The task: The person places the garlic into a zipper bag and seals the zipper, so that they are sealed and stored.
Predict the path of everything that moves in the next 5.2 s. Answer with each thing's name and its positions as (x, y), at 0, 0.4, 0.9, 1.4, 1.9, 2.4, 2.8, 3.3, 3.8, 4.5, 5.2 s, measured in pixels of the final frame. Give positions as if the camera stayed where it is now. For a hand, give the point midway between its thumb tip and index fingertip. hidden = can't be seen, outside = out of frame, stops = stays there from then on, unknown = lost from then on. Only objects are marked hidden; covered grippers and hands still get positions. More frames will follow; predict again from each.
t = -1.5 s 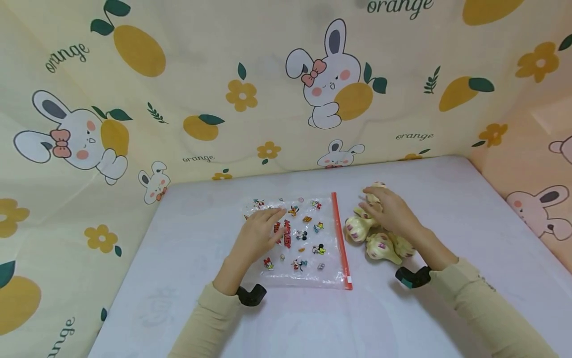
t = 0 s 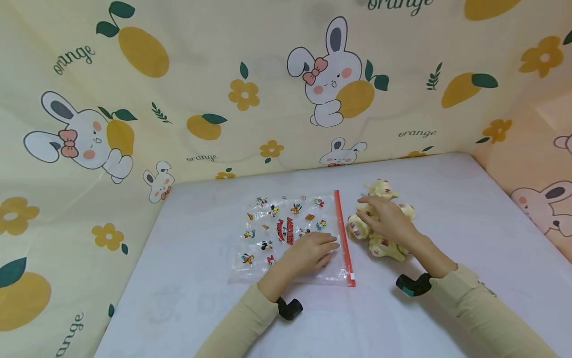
clear cartoon-printed bag with red zipper: (292, 237) (292, 237) (292, 237) (293, 238) (290, 238) (288, 236) (285, 234) (282, 232) (279, 232) stops
left hand: (340, 250) (349, 253) (355, 253) (354, 253) (350, 251) (347, 247) (344, 240) (340, 236) (336, 233) (333, 233) (335, 227)
right hand: (363, 208) (363, 209) (362, 209) (362, 210) (364, 211) (364, 210) (360, 211) (354, 213) (346, 213) (338, 218) (336, 219)

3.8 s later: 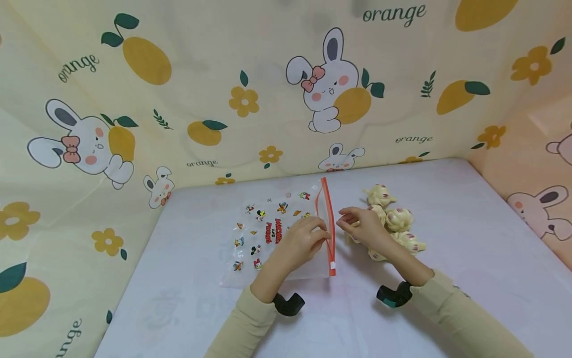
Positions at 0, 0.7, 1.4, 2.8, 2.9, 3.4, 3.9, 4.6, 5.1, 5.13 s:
clear cartoon-printed bag with red zipper: (278, 236) (277, 236) (275, 237) (285, 233) (286, 232) (298, 234) (298, 232) (295, 237) stops
left hand: (334, 237) (331, 236) (333, 230) (314, 214) (312, 212) (300, 205) (300, 213) (291, 221) (290, 216) (290, 216)

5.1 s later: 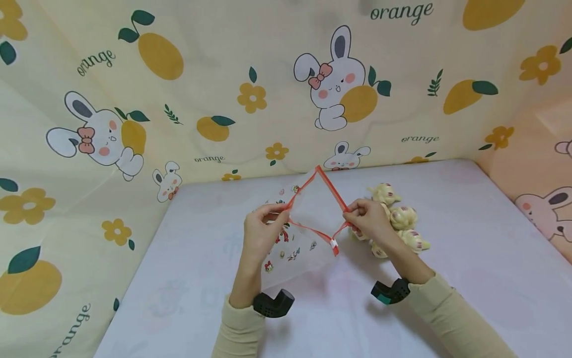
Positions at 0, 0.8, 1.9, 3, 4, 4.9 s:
left hand: (295, 210) (286, 211) (281, 201) (281, 200) (281, 199) (278, 206)
right hand: (351, 215) (346, 211) (345, 204) (380, 218) (418, 232) (418, 241)

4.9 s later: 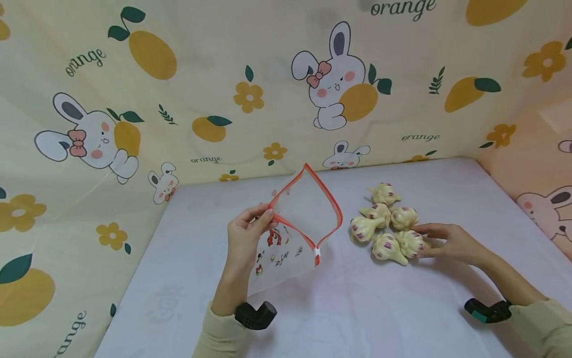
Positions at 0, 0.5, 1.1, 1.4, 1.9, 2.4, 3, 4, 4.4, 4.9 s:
clear cartoon-printed bag with red zipper: (290, 232) (289, 231) (289, 231) (288, 231) (285, 229) (284, 228) (285, 230) (282, 229) (282, 230) (278, 232)
white garlic bulb with purple marks: (411, 244) (411, 243) (412, 231) (404, 224) (391, 212) (374, 204) (352, 198) (318, 200) (309, 215) (276, 231)
left hand: (277, 209) (277, 208) (277, 209) (275, 208) (272, 207) (271, 206) (272, 207) (270, 208) (266, 208) (263, 205)
right hand: (419, 242) (419, 241) (423, 230) (414, 223) (400, 211) (384, 200) (364, 195) (328, 197) (321, 197) (332, 198)

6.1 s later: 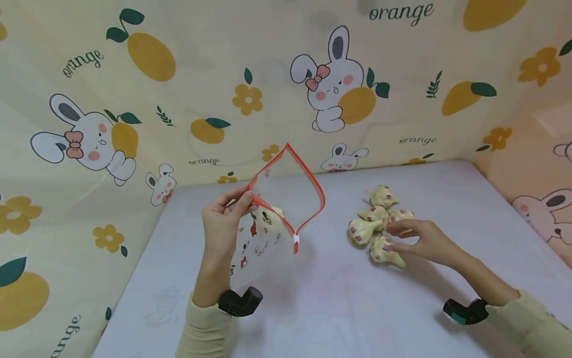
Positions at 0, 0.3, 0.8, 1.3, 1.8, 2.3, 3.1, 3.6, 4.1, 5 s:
clear cartoon-printed bag with red zipper: (270, 217) (270, 219) (271, 217) (271, 223) (273, 228) (276, 228) stops
white garlic bulb with purple marks: (269, 220) (269, 223) (271, 222) (270, 227) (273, 232) (276, 232) stops
white garlic bulb with purple marks: (382, 250) (382, 250) (382, 250) (382, 249) (383, 249) (385, 242) (378, 226) (375, 217) (370, 207) (352, 191)
left hand: (257, 191) (257, 193) (258, 190) (258, 195) (258, 201) stops
right hand: (392, 239) (398, 245) (395, 250) (390, 249) (392, 249) (393, 242) (388, 226) (385, 219) (377, 208) (362, 192)

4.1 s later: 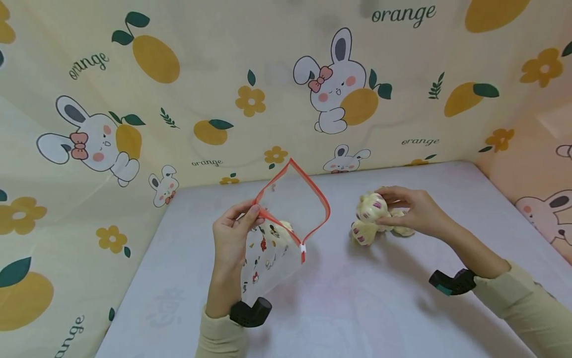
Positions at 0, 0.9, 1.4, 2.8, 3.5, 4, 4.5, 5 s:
white garlic bulb with purple marks: (373, 208) (356, 191) (345, 187) (310, 192) (294, 230) stops
right hand: (380, 209) (365, 193) (355, 187) (319, 192) (315, 200) (338, 203) (352, 209) (360, 215)

